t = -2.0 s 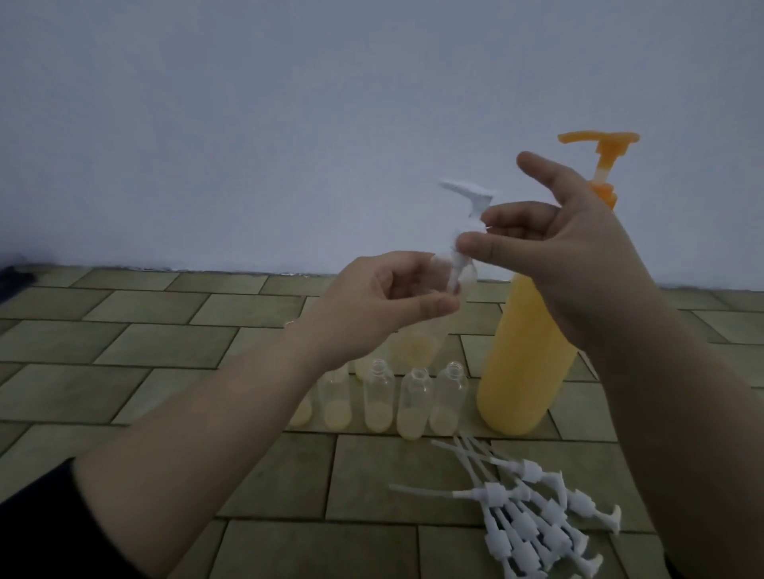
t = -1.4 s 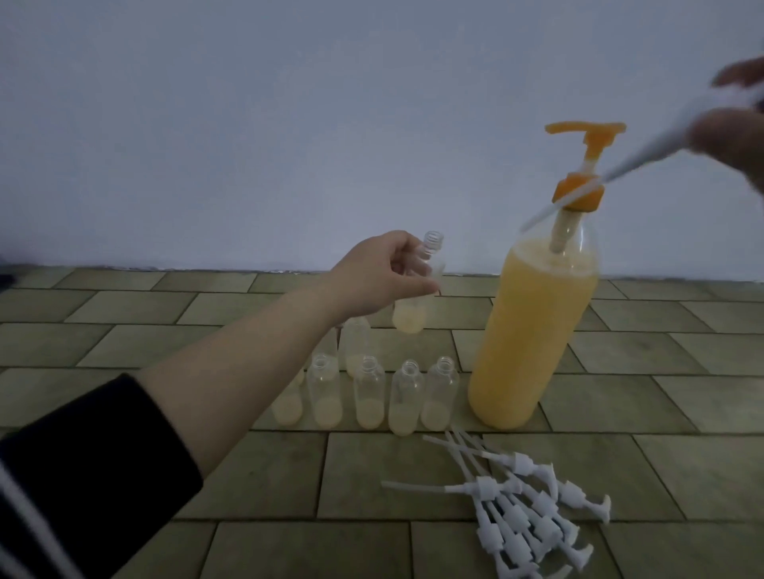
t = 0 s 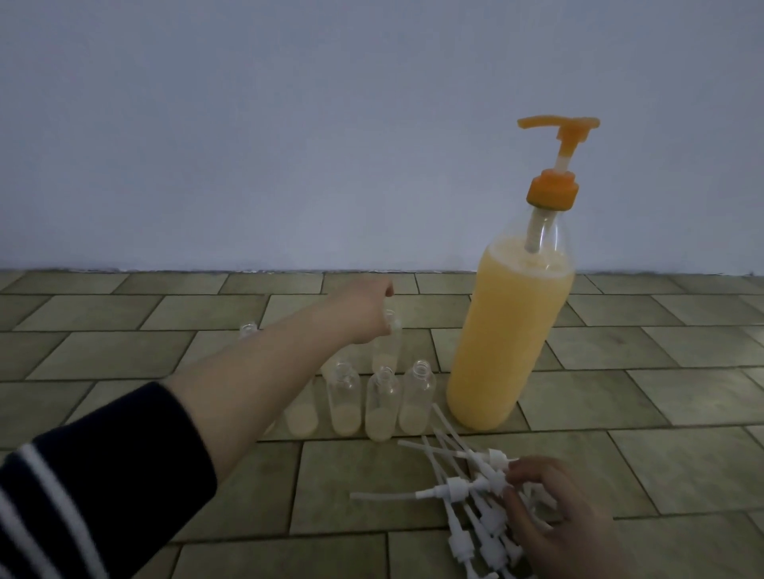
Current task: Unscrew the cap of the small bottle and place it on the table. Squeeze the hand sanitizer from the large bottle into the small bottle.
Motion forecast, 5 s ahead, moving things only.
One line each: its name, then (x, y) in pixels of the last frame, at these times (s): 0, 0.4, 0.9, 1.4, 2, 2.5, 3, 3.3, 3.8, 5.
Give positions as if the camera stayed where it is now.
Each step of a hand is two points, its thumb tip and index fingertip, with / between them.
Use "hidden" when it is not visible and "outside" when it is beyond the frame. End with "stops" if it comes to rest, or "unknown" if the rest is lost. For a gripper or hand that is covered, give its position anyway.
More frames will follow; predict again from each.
small clear bottle: (417, 398) (417, 398) (417, 398) (417, 398) (426, 396) (423, 181) (472, 209) (493, 190) (503, 164) (492, 167)
left hand: (393, 324)/(391, 289) (387, 341)/(381, 313) (346, 468)/(345, 419) (458, 384)/(428, 322) (449, 376)/(425, 339) (413, 97)/(419, 126) (485, 201)/(469, 173) (508, 175)/(488, 145) (508, 159)/(493, 120) (507, 170)/(494, 125)
right hand: (506, 492)/(512, 482) (529, 483)/(528, 471) (555, 484)/(532, 483) (543, 510)/(536, 501) (561, 468)/(551, 452) (673, 4)/outside (572, 115)/(542, 93) (593, 97)/(538, 100) (591, 97)/(532, 106) (592, 85)/(527, 109)

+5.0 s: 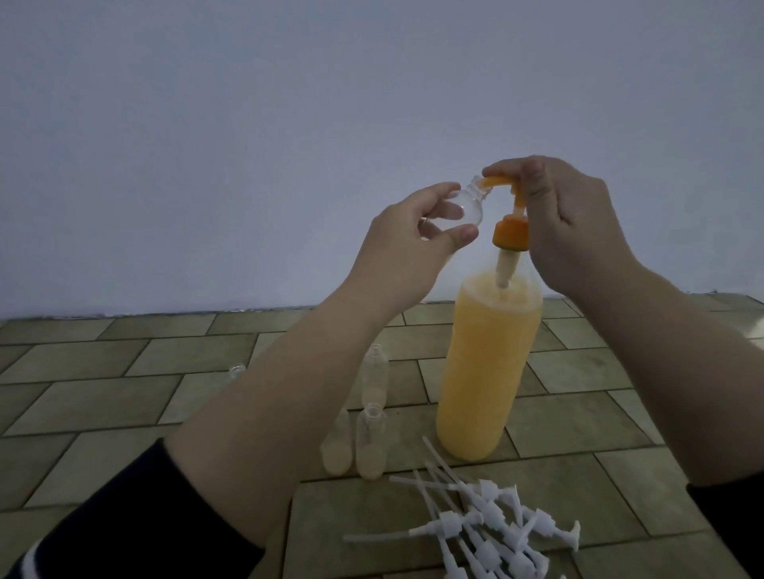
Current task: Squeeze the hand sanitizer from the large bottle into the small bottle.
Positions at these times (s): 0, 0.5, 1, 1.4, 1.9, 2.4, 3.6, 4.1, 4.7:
small clear bottle: (454, 224) (455, 227) (455, 228) (452, 231) (452, 232) (456, 229) (453, 245) (456, 250) (454, 259)
left hand: (472, 219)/(459, 178) (475, 219)/(459, 180) (476, 220)/(459, 183) (475, 227)/(458, 188) (472, 225)/(455, 185) (475, 225)/(460, 187) (475, 235)/(459, 203) (479, 238)/(464, 208) (470, 240)/(448, 210)
right hand: (536, 150)/(486, 165) (539, 148)/(487, 167) (536, 149)/(491, 164) (535, 152)/(487, 172) (526, 154)/(487, 198) (523, 155)/(498, 194) (524, 169)/(488, 193) (526, 171)/(488, 191) (539, 148)/(509, 184)

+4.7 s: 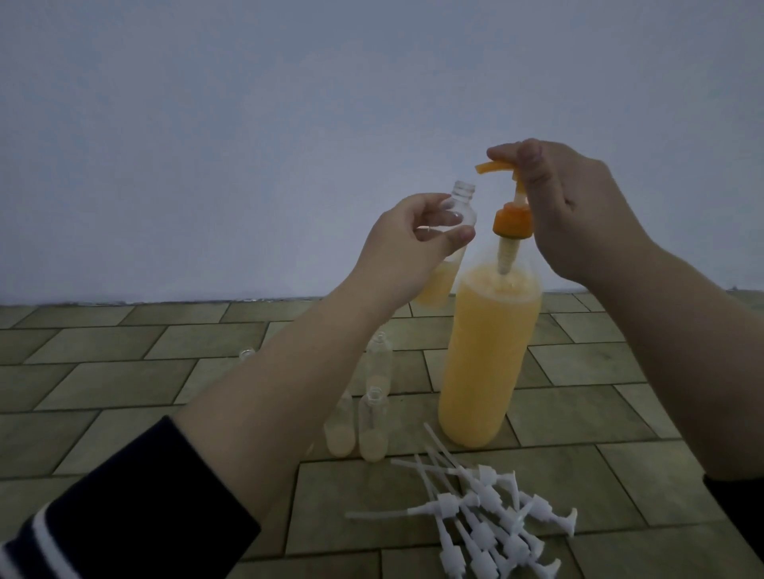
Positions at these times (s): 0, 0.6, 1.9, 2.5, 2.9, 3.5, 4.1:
small clear bottle: (449, 244) (419, 379) (414, 415) stops
small clear bottle: (374, 424) (374, 424) (376, 425) (402, 260) (453, 240) (456, 221) (459, 210)
left hand: (469, 227)/(449, 198) (445, 380)/(429, 349) (389, 424)/(388, 389) (403, 232)/(399, 217) (466, 200)/(462, 209) (477, 190)/(462, 166) (481, 214)/(456, 157)
right hand: (532, 134)/(508, 173) (546, 145)/(520, 177) (544, 142)/(519, 180) (544, 144)/(519, 182) (542, 145)/(515, 183) (535, 149)/(501, 179) (539, 149)/(503, 153)

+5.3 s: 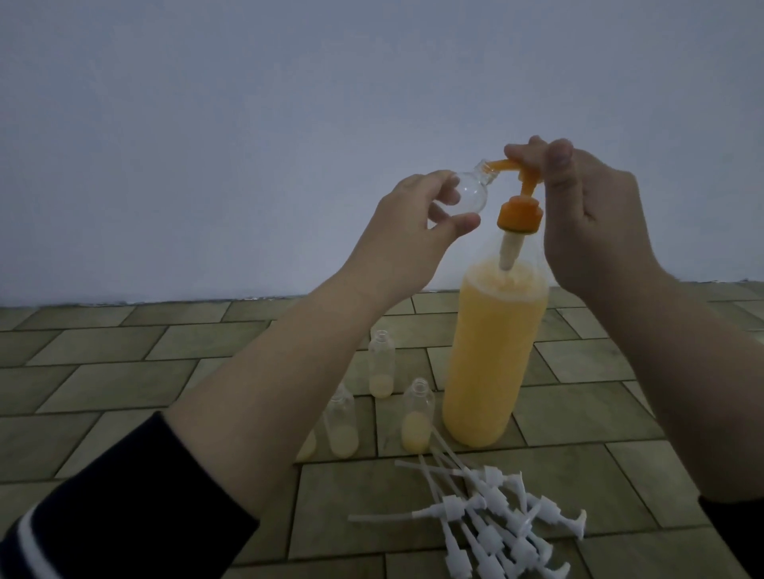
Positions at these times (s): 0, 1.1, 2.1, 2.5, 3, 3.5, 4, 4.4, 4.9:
small clear bottle: (455, 209) (463, 207) (461, 220) (463, 211) (463, 220) (459, 231) (413, 278) (376, 386) (385, 422)
left hand: (473, 209)/(460, 175) (483, 209)/(472, 184) (486, 219)/(474, 201) (487, 212)/(475, 195) (489, 219)/(478, 204) (487, 223)/(471, 199) (441, 255)/(424, 242) (398, 387)/(387, 361) (399, 425)/(398, 384)
right hand: (563, 141)/(512, 145) (569, 146)/(516, 151) (549, 164)/(508, 168) (562, 152)/(512, 152) (557, 166)/(512, 167) (551, 164)/(507, 168) (553, 132)/(517, 174) (557, 128)/(519, 171) (559, 130)/(521, 172)

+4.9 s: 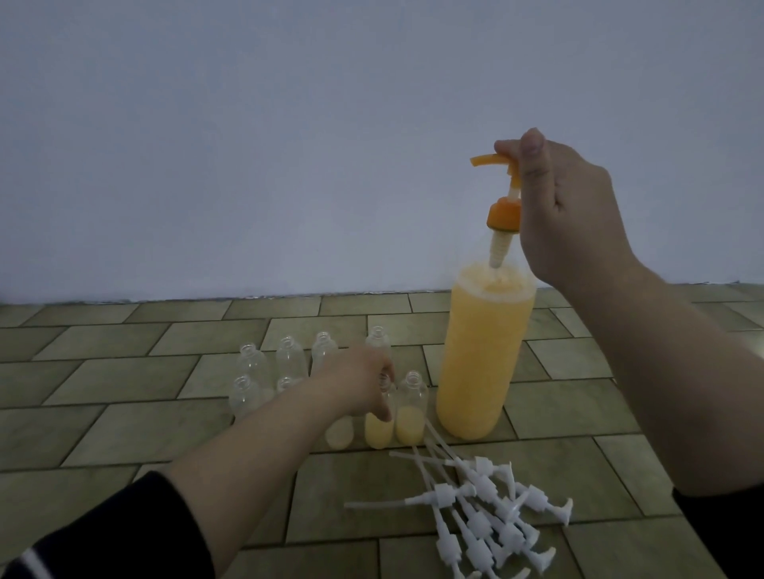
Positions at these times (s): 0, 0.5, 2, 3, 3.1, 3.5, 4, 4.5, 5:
small clear bottle: (339, 429) (339, 429) (431, 228) (443, 205) (442, 206) (431, 220) (439, 218) (438, 215) (441, 220)
left hand: (393, 416)/(394, 378) (361, 417)/(354, 344) (441, 215)/(437, 191) (467, 210)/(444, 179) (465, 208)/(446, 182) (454, 213)/(440, 193) (462, 214)/(446, 191) (462, 216)/(446, 188) (463, 217)/(446, 202)
right hand: (538, 135)/(507, 175) (535, 139)/(508, 179) (530, 142)/(503, 183) (529, 143)/(499, 180) (527, 145)/(497, 178) (511, 159)/(486, 192) (525, 160)/(491, 182) (522, 158)/(490, 181) (525, 160)/(486, 187)

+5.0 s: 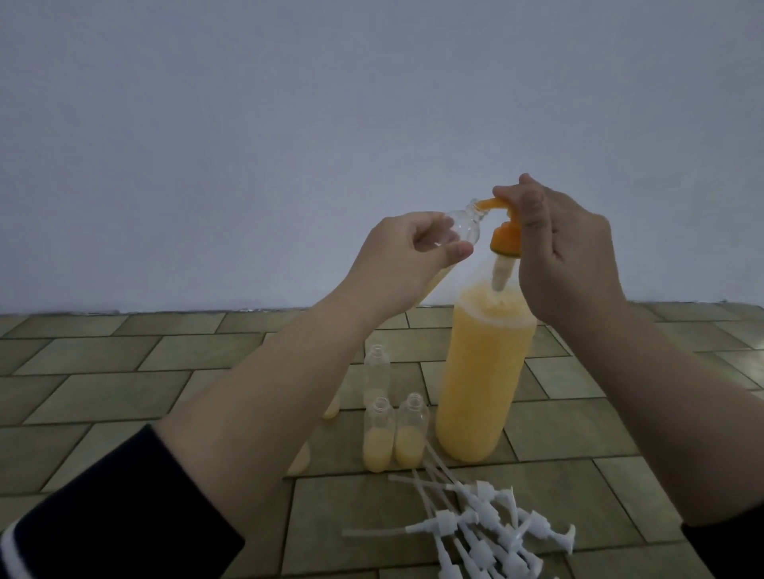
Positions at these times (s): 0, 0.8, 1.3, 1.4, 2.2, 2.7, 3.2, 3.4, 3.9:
left hand: (470, 241)/(451, 225) (474, 239)/(454, 225) (473, 237)/(465, 214) (472, 243)/(464, 219) (471, 229)/(462, 203) (470, 229)/(462, 205) (473, 227)/(459, 204) (476, 228)/(459, 209) (472, 232)/(453, 214)
right hand: (535, 189)/(493, 212) (545, 188)/(504, 187) (535, 188)/(500, 192) (531, 195)/(498, 191) (537, 174)/(497, 175) (534, 175)/(497, 178) (537, 169)/(495, 172) (540, 166)/(495, 197) (543, 168)/(498, 180)

